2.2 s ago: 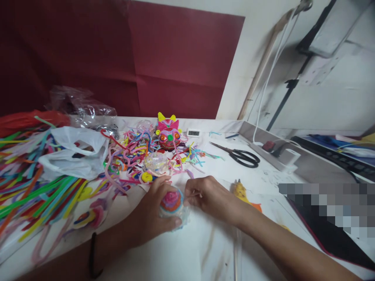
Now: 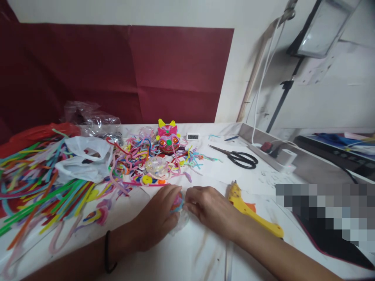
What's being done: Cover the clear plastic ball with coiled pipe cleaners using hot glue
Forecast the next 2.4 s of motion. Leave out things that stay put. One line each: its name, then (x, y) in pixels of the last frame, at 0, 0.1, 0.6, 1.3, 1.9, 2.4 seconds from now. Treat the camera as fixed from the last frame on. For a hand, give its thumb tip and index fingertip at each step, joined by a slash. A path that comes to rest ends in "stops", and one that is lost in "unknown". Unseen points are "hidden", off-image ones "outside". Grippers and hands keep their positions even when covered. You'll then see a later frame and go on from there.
cream pipe cleaner: (186, 204) (185, 203) (190, 202) (191, 206) (202, 203) (202, 203)
right hand: (189, 206)/(188, 209) (189, 205)/(188, 209) (189, 205)/(188, 205) (194, 208)/(189, 210) (245, 232)/(230, 218) (268, 228)/(245, 203)

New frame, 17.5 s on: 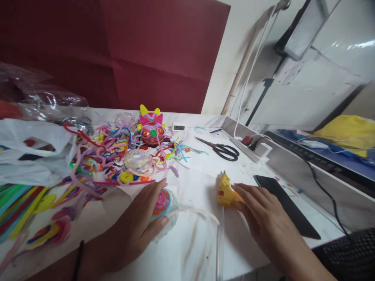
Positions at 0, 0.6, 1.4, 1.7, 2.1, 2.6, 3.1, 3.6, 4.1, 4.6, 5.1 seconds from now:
clear plastic ball with colorful coils: (165, 208) (164, 208) (163, 208) (163, 208) (163, 209) (160, 208) (160, 205) (157, 206) (159, 207) stops
cream pipe cleaner: (194, 210) (175, 206) (173, 198) (172, 194) (171, 194) (171, 197) (171, 196) (171, 201) (170, 206) stops
yellow hot glue gun: (230, 197) (227, 185) stops
left hand: (159, 214)/(163, 184) (159, 216)/(162, 185) (158, 216)/(162, 184) (158, 215)/(163, 183) (158, 214)/(162, 180) (158, 221)/(160, 189) (157, 219)/(156, 188) (157, 217)/(160, 190) (159, 212)/(161, 194) (158, 217)/(162, 190) (159, 217)/(164, 191)
right hand: (240, 203)/(229, 190) (186, 201)/(176, 207) (180, 197)/(173, 200) (180, 193)/(170, 195) (176, 194)/(163, 193) (176, 197)/(162, 194) (178, 196)/(164, 193) (171, 205)/(166, 196) (176, 203)/(168, 201) (174, 202)/(171, 204) (176, 200)/(172, 201)

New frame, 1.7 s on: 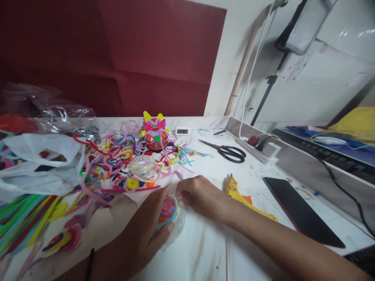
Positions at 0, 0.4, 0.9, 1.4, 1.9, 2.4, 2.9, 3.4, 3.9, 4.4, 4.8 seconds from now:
cream pipe cleaner: (178, 200) (177, 199) (176, 203) (177, 202) (176, 207) (177, 212) (175, 213) (175, 212) (174, 212) (178, 216) (177, 218)
left hand: (165, 222)/(168, 189) (164, 220)/(167, 186) (164, 228)/(165, 195) (164, 225)/(162, 193) (163, 223)/(166, 196) (166, 218)/(167, 200) (164, 224)/(168, 195) (165, 224)/(169, 197) (164, 235)/(166, 195) (166, 226)/(171, 205) (167, 224)/(170, 205)
right hand: (186, 198)/(176, 201) (182, 199)/(168, 198) (182, 202)/(168, 200) (184, 201)/(170, 199) (177, 211)/(172, 202) (182, 209)/(174, 207) (180, 207)/(177, 210) (182, 206)/(178, 207) (179, 217)/(175, 203) (178, 228)/(180, 212) (184, 214)/(178, 221)

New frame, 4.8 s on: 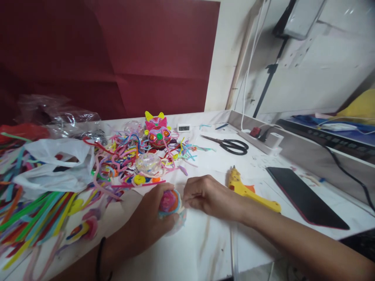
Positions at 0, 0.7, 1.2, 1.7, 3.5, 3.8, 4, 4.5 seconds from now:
yellow hot glue gun: (246, 192) (246, 192) (246, 192) (246, 192) (246, 192) (246, 192) (240, 191) (236, 187)
left hand: (174, 213)/(175, 196) (174, 213)/(176, 197) (171, 216)/(175, 196) (173, 217)/(175, 195) (169, 213)/(173, 197) (167, 212)/(173, 195) (167, 213)/(173, 195) (164, 212)/(170, 194)

